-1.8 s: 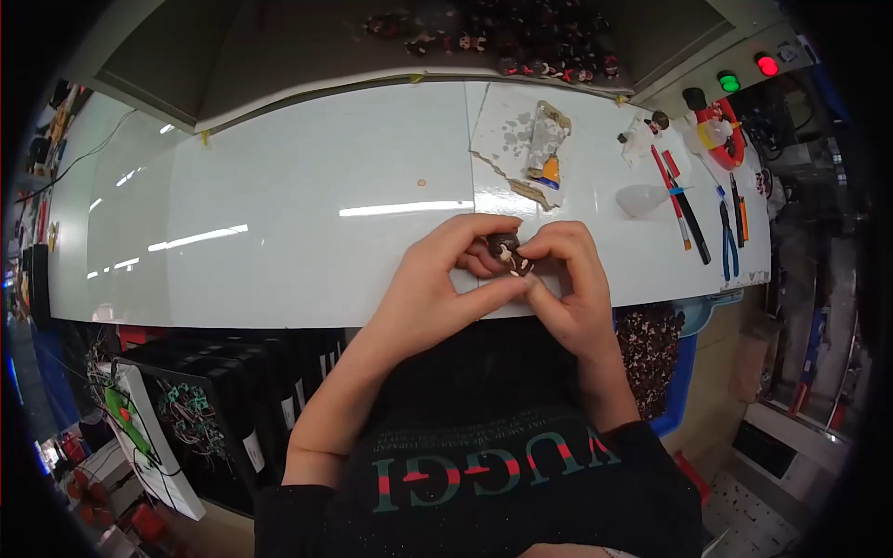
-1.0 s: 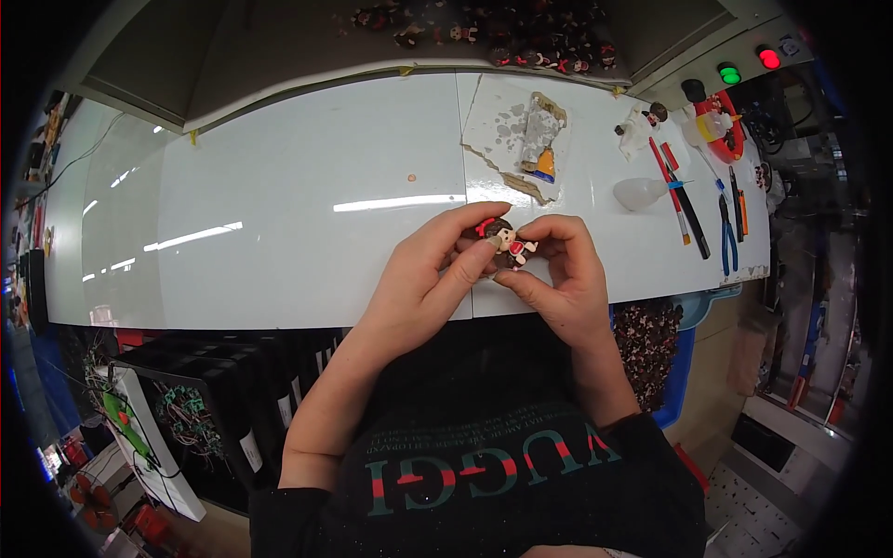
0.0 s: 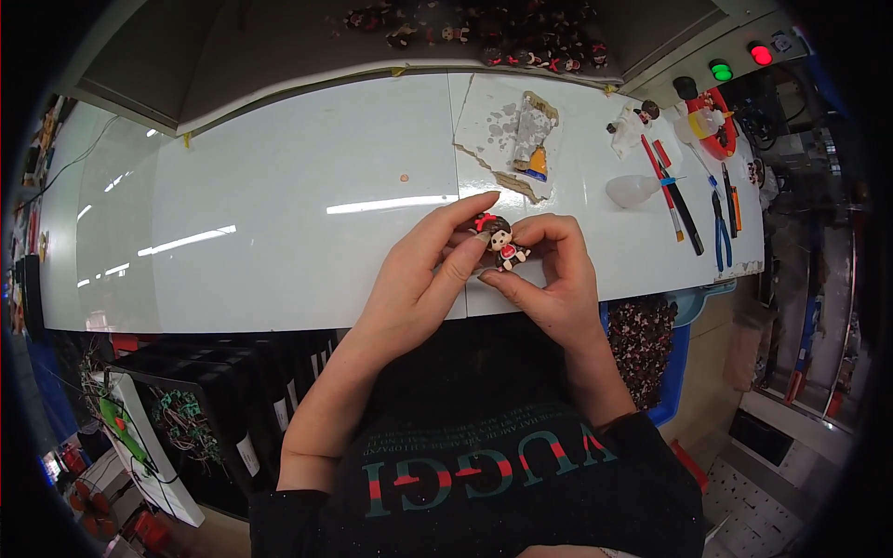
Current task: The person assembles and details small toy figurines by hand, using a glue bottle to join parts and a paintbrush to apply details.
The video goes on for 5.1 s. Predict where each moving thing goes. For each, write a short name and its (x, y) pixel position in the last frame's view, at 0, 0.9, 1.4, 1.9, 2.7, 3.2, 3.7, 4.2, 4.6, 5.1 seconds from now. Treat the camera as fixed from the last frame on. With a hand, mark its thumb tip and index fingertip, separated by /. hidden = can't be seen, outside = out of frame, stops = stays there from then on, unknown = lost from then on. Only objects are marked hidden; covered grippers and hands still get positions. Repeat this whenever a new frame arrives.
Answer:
small brown and red doll figurine: (501, 243) (492, 246) (482, 246) (478, 254) (470, 262) (466, 282) (511, 276) (540, 280) hidden hidden
left hand: (477, 244)/(486, 200) (463, 249)/(471, 194) (444, 243)/(466, 212) (443, 248)/(467, 217) (484, 295)/(481, 218) (478, 313)/(456, 205) (525, 308)/(504, 201) (554, 311)/(536, 199) (553, 93)/(566, 15) outside
right hand: (487, 277)/(517, 236) (477, 273)/(507, 239) (471, 273)/(498, 235) (460, 290)/(492, 249) (476, 288)/(494, 253) (471, 287)/(460, 250) (511, 279)/(507, 249) (530, 290)/(542, 250) (749, 343)/(762, 313) (746, 333)/(751, 302)

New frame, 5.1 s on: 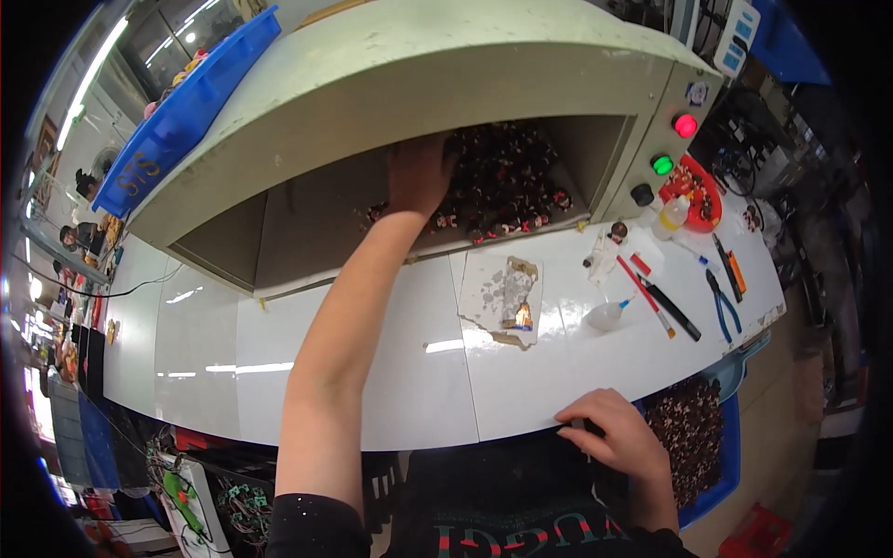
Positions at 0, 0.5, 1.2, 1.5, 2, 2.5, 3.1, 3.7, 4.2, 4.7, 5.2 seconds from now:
small brown and red doll figurine: hidden (486, 409) (461, 414) (457, 415) (447, 418) (443, 418) (440, 417) (441, 415) (444, 412) (413, 419) (414, 422)
translucent glue bottle with blue needle tip: (604, 315) (604, 315) (604, 315) (604, 315) (604, 315) (604, 315) (604, 315) (604, 315) (604, 315) (585, 398) (543, 423)
left hand: (451, 157)/(444, 130) (479, 410)/(483, 393) (445, 408)/(457, 398) (443, 419)/(452, 395) (431, 421)/(438, 398) (423, 416)/(437, 403) (425, 416)/(437, 402) (427, 415)/(439, 400) (430, 408)/(445, 394) (402, 417)/(416, 403) (409, 421)/(416, 405)
right hand: (564, 439)/(565, 419) (493, 422)/(490, 400) (458, 436)/(469, 410) (452, 434)/(465, 414) (444, 434)/(453, 418) (439, 436)/(450, 418) (446, 430)/(437, 426) (443, 430)/(446, 423) (545, 374)/(572, 347) (480, 426)/(484, 406) (450, 445)/(468, 426)

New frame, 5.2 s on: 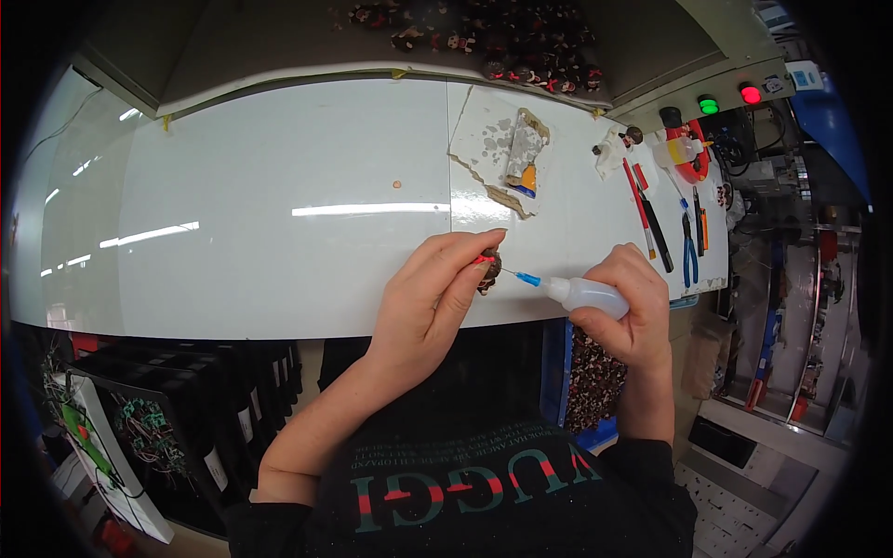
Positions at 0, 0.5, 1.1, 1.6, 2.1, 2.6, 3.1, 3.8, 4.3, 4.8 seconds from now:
small brown and red doll figurine: (488, 271) (494, 271) (503, 270) (530, 264) (536, 268) (535, 264) (542, 263) (583, 270) (577, 258) (578, 259)
translucent glue bottle with blue needle tip: (586, 296) (584, 295) (629, 267) (649, 210) stops
left hand: (479, 269)/(495, 235) (487, 270)/(502, 237) (492, 270)/(509, 236) (524, 284)/(535, 238) (538, 286)/(546, 244) (537, 282)/(543, 243) (547, 282)/(550, 247) (567, 249)/(559, 219) (573, 265)/(568, 217) (610, 269)/(586, 227)
right hand: (559, 321)/(586, 288) (561, 318)/(589, 289) (605, 283)/(616, 258) (638, 267)/(656, 256) (557, 276)/(565, 264) (551, 274)/(562, 259) (558, 274)/(573, 262) (587, 307)/(615, 287) (569, 280)/(607, 267) (550, 270)/(586, 251)

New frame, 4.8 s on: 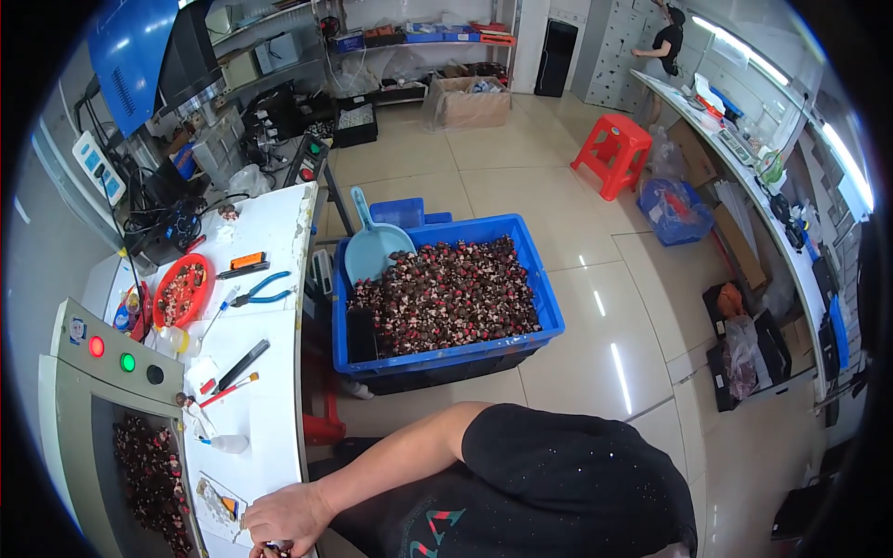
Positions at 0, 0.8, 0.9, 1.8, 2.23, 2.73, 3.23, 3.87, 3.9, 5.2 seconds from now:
small brown and red doll figurine: (276, 550) (282, 549) (282, 549) (295, 552) (286, 554) outside outside outside outside (283, 556)
left hand: (266, 552)/(258, 544) (276, 554)/(266, 547) (276, 553)/(265, 546) (310, 550)/(271, 544) (299, 556)/(261, 547) outside/(260, 552) outside/(262, 552) outside outside outside/(269, 557)
right hand: (294, 554)/(272, 540) (301, 556)/(277, 545) (301, 555)/(277, 544) (313, 545)/(278, 545) (305, 546)/(267, 546) (304, 550)/(270, 552) (306, 551)/(271, 552) outside/(273, 555) stops

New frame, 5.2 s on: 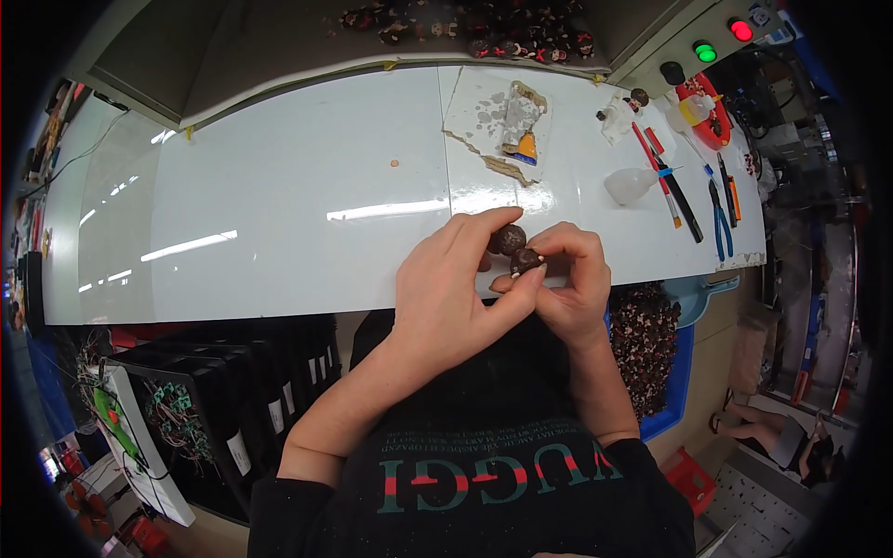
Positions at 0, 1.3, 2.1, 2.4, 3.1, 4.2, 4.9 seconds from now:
small brown and red doll figurine: hidden hidden hidden hidden (588, 71) (612, 220) (603, 221)
left hand: (530, 273)/(512, 221) (535, 270)/(507, 236) outside outside (596, 60)/(558, 21) (592, 212)/(593, 164) (581, 225)/(592, 169)
right hand: (501, 277)/(538, 244) (505, 270)/(531, 234) (713, 315)/(730, 292) (720, 317)/(723, 297) (657, 242)/(706, 172) (585, 272)/(631, 218) (584, 259)/(623, 221)

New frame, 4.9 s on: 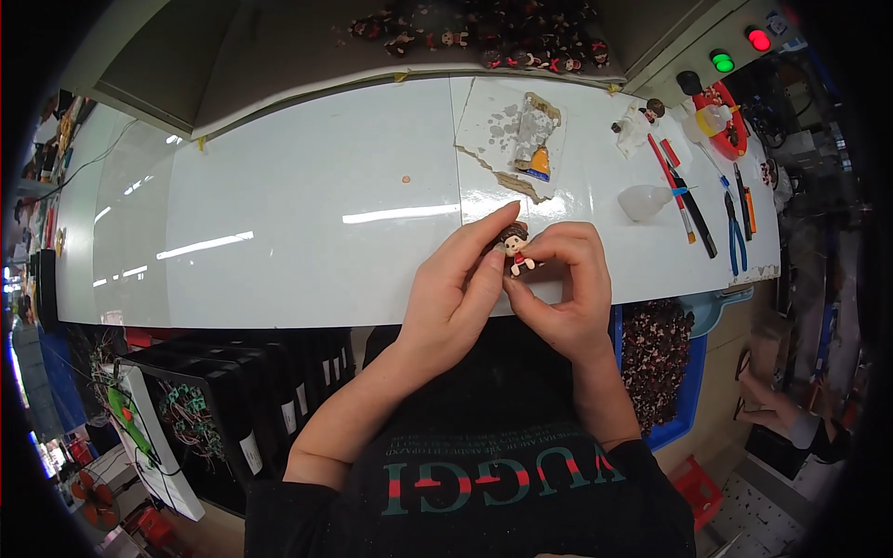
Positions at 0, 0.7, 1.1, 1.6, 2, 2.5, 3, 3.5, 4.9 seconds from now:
small brown and red doll figurine: (516, 250) (520, 250) (517, 260) (526, 272) (523, 277) (524, 271) (504, 274) (467, 266) (448, 275)
translucent glue bottle with blue needle tip: (645, 201) (645, 201) (645, 201) (645, 201) (645, 201) (645, 201) (629, 250) (563, 281) (549, 288)
left hand: (493, 255)/(509, 208) (501, 264)/(510, 207) (524, 278)/(521, 211) (529, 298)/(507, 199) (526, 298)/(503, 202) (527, 298)/(531, 230) (517, 312)/(513, 237) (480, 303)/(477, 226) (458, 314)/(465, 236)
right hand: (508, 278)/(529, 250) (508, 279)/(533, 248) (506, 289)/(533, 257) (512, 283)/(511, 236) (509, 280)/(509, 250) (644, 260)/(690, 224) (610, 257)/(622, 230) (538, 314)/(566, 273) (538, 309)/(565, 274)

